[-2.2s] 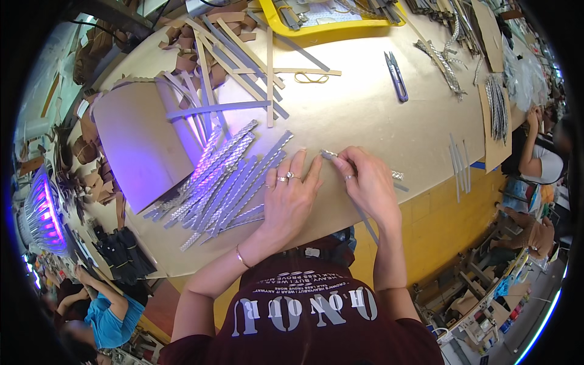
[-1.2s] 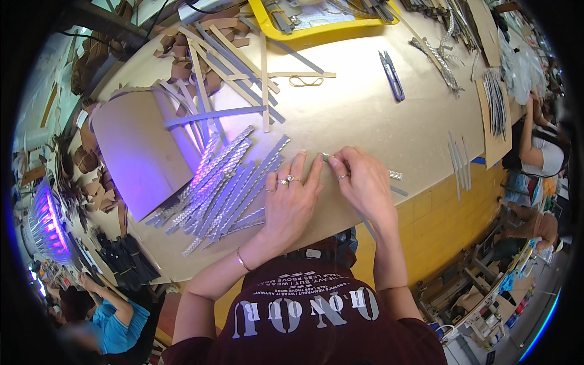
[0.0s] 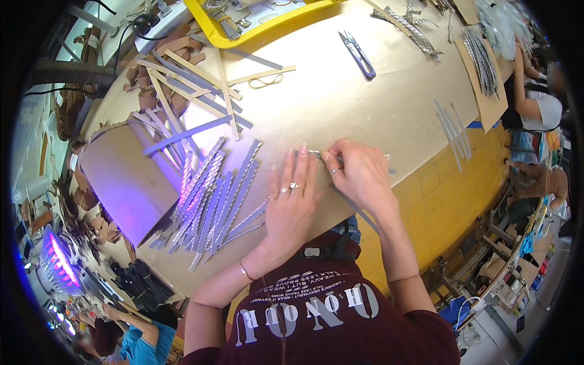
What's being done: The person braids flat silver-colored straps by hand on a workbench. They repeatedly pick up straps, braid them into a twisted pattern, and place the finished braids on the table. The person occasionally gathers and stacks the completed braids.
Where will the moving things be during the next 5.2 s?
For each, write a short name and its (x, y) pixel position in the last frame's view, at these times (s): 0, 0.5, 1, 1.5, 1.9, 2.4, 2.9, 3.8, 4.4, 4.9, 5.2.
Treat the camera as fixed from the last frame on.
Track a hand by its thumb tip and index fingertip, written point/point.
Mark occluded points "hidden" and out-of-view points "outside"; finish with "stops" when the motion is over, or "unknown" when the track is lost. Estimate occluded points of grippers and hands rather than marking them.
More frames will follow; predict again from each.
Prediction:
silver braided strap: (318, 152) (339, 154) (334, 154) (342, 155) (339, 156) (338, 155) (339, 155) (311, 157) hidden hidden hidden
flat gray strip: (318, 156) (339, 158) (331, 158) (343, 159) (338, 159) (338, 159) (339, 159) (312, 160) hidden hidden hidden
silver braided strap: hidden hidden hidden hidden hidden hidden hidden hidden (410, 1) outside outside
bunch of silver braids: (412, 30) (412, 30) (412, 30) (412, 30) (412, 30) (412, 30) (412, 30) (412, 30) (415, 30) (411, 48) (411, 48)
left hand: (315, 192)/(308, 155) (327, 196)/(312, 153) (337, 191)/(335, 155) (345, 195)/(337, 155) (350, 194)/(350, 158) (356, 193)/(358, 156) (356, 192)/(357, 157) (287, 180)/(284, 173) (269, 196)/(262, 179) (294, 196)/(291, 180) (293, 198)/(290, 178)
right hand: (326, 153)/(337, 158) (356, 159)/(366, 164) (353, 158)/(363, 161) (377, 160)/(382, 165) (374, 158)/(380, 163) (385, 157)/(387, 163) (383, 157)/(387, 161) (416, 78)/(420, 76) (425, 41)/(426, 40) outside/(412, 3) outside

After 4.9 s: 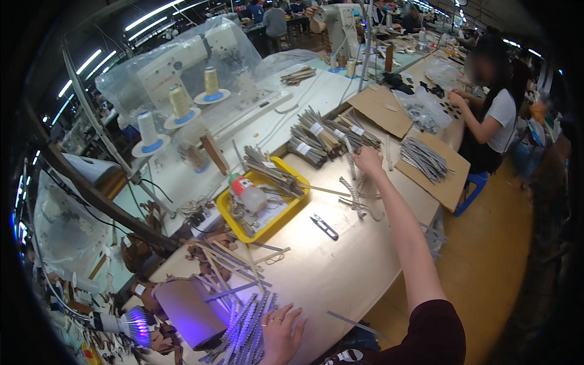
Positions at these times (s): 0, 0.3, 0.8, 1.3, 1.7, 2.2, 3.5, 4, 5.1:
silver braided strap: (350, 157) (351, 148) (329, 280) (320, 289) (306, 285) (286, 298) (272, 291) (320, 287) (320, 287)
flat gray strip: hidden hidden hidden hidden hidden hidden (404, 240) (411, 234) (318, 301)
left hand: (304, 322)/(299, 312) (302, 322)/(297, 309) (338, 307)/(325, 281) (318, 292)/(309, 275) (279, 285)/(265, 265) (266, 282)/(278, 279) (229, 269)/(235, 260) (308, 287)/(283, 272) (313, 304)/(320, 304)
right hand: (352, 155)/(360, 155) (352, 149)/(355, 145) (342, 289)/(335, 277) (339, 293)/(343, 285) (318, 301)/(316, 297) (302, 317)/(310, 326) (360, 282)/(361, 285) (417, 236)/(423, 239) (334, 313)/(344, 301)

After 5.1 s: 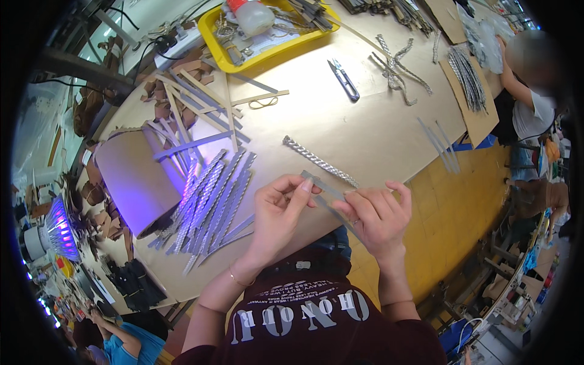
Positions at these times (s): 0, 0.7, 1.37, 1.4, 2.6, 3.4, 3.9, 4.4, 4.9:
silver braided strap: (321, 162) (321, 162) (298, 149) (298, 147) (308, 154) (310, 156) (315, 162) (322, 166) (320, 165)
flat gray strip: (330, 190) (315, 197) (289, 151) (289, 150) (298, 149) (305, 151) (314, 159) (323, 163) (319, 161)
left hand: (309, 185)/(315, 186) (307, 192)/(308, 187) (289, 167)/(283, 143) (290, 167)/(283, 143) (288, 175)/(289, 146) (286, 176)/(287, 146) (307, 191)/(306, 156) (307, 193)/(311, 158) (311, 194)/(325, 166)
right hand: (332, 206)/(351, 194) (331, 215)/(335, 207) (307, 153)/(311, 158) (303, 150)/(307, 155) (314, 157)/(322, 166) (318, 160)/(326, 170) (325, 165)/(334, 174) (336, 174)/(342, 182) (342, 177)/(349, 184)

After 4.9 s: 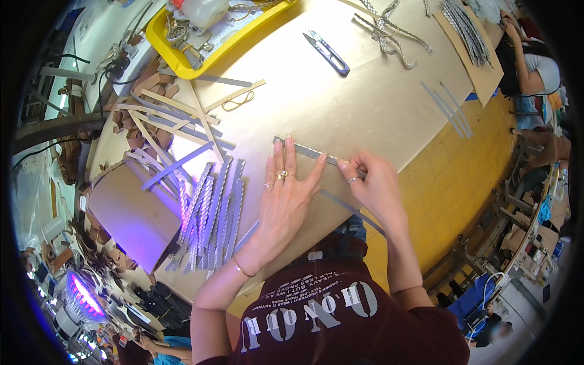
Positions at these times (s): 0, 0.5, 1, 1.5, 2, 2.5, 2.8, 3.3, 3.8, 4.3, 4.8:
silver braided strap: (318, 152) (327, 152) (333, 155) (341, 155) (344, 156) (351, 153) (344, 155) (350, 163) (329, 221) (211, 288) (211, 288)
flat gray strip: (315, 156) (318, 157) (321, 158) (319, 158) (318, 159) (318, 159) (317, 159) (314, 157) (300, 175) hidden hidden
left hand: (314, 185)/(324, 154) (315, 189)/(325, 156) (328, 192)/(339, 160) (328, 192)/(339, 161) (332, 192)/(346, 163) (335, 199)/(345, 164) (343, 202)/(353, 167) (298, 175)/(284, 136) (293, 177)/(293, 169) (214, 230)/(198, 217) (257, 218)/(250, 203)
right hand: (344, 162)/(353, 168) (351, 166)/(358, 173) (358, 168)/(365, 176) (363, 169)/(365, 175) (363, 169)/(370, 177) (369, 172)/(371, 177) (369, 174)/(373, 171) (376, 190)/(365, 169) (414, 83)/(409, 74) (393, 46)/(392, 37) (409, 4)/(417, 8)

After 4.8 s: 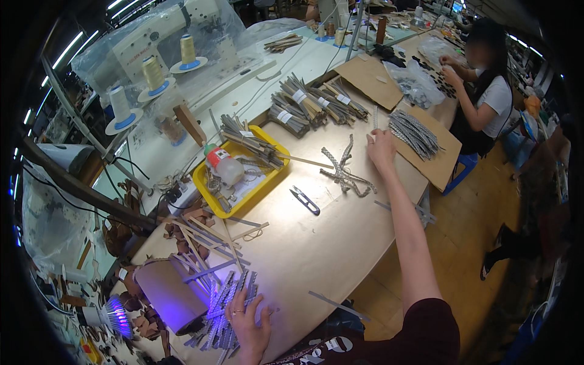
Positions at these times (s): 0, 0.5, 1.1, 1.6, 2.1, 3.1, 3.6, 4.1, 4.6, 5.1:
silver braided strap: (346, 155) (343, 151) (287, 270) (276, 291) (308, 295) (321, 271) (320, 269) (320, 269) (320, 269) (305, 267)
flat gray strip: hidden hidden hidden hidden hidden (403, 212) (400, 207) (321, 300) (304, 292) (294, 270)
left hand: (265, 310)/(260, 299) (289, 302)/(286, 289) (251, 265)/(266, 249) (240, 276)/(268, 273) (267, 267)/(290, 274) (332, 297)/(328, 270) (320, 298)/(315, 278) (307, 299)/(311, 292) (304, 293)/(307, 287) (295, 284)/(288, 271)
right hand: (366, 136)/(374, 136) (347, 129)/(349, 131) (320, 270)/(309, 268) (318, 299)/(326, 303) (344, 308)/(355, 311) (385, 233)/(394, 232) (402, 206)/(411, 211) (338, 304)/(346, 298) (312, 293)/(316, 287) (304, 269)/(310, 272)

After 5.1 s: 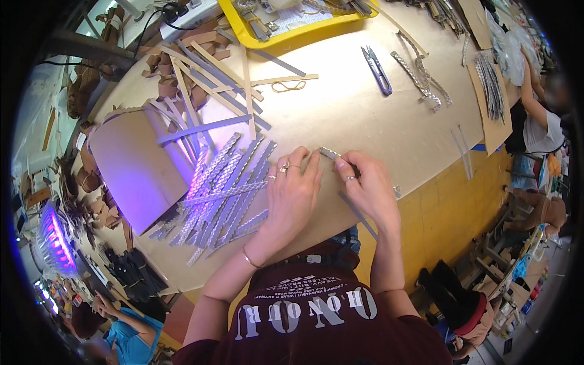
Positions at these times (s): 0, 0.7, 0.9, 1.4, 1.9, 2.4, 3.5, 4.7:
silver braided strap: (335, 154) (334, 156) (334, 156) (345, 163) (343, 162) (340, 163) (341, 164) (348, 170)
flat gray strip: (331, 157) (330, 156) (332, 156) (345, 164) (344, 163) (344, 164) (344, 164) (353, 173)
left hand: (319, 174)/(316, 153) (320, 178)/(317, 154) (321, 178)/(323, 154) (317, 177)/(319, 152) (315, 175)/(317, 153) (326, 191)/(332, 164) (326, 187)/(329, 161) (320, 188)/(333, 159)
right hand: (341, 159)/(343, 164) (340, 160)/(342, 165) (339, 159)/(342, 164) (355, 164)/(363, 172) (354, 165)/(361, 171) (352, 165)/(359, 172) (352, 166)/(361, 173) (363, 179)/(369, 185)

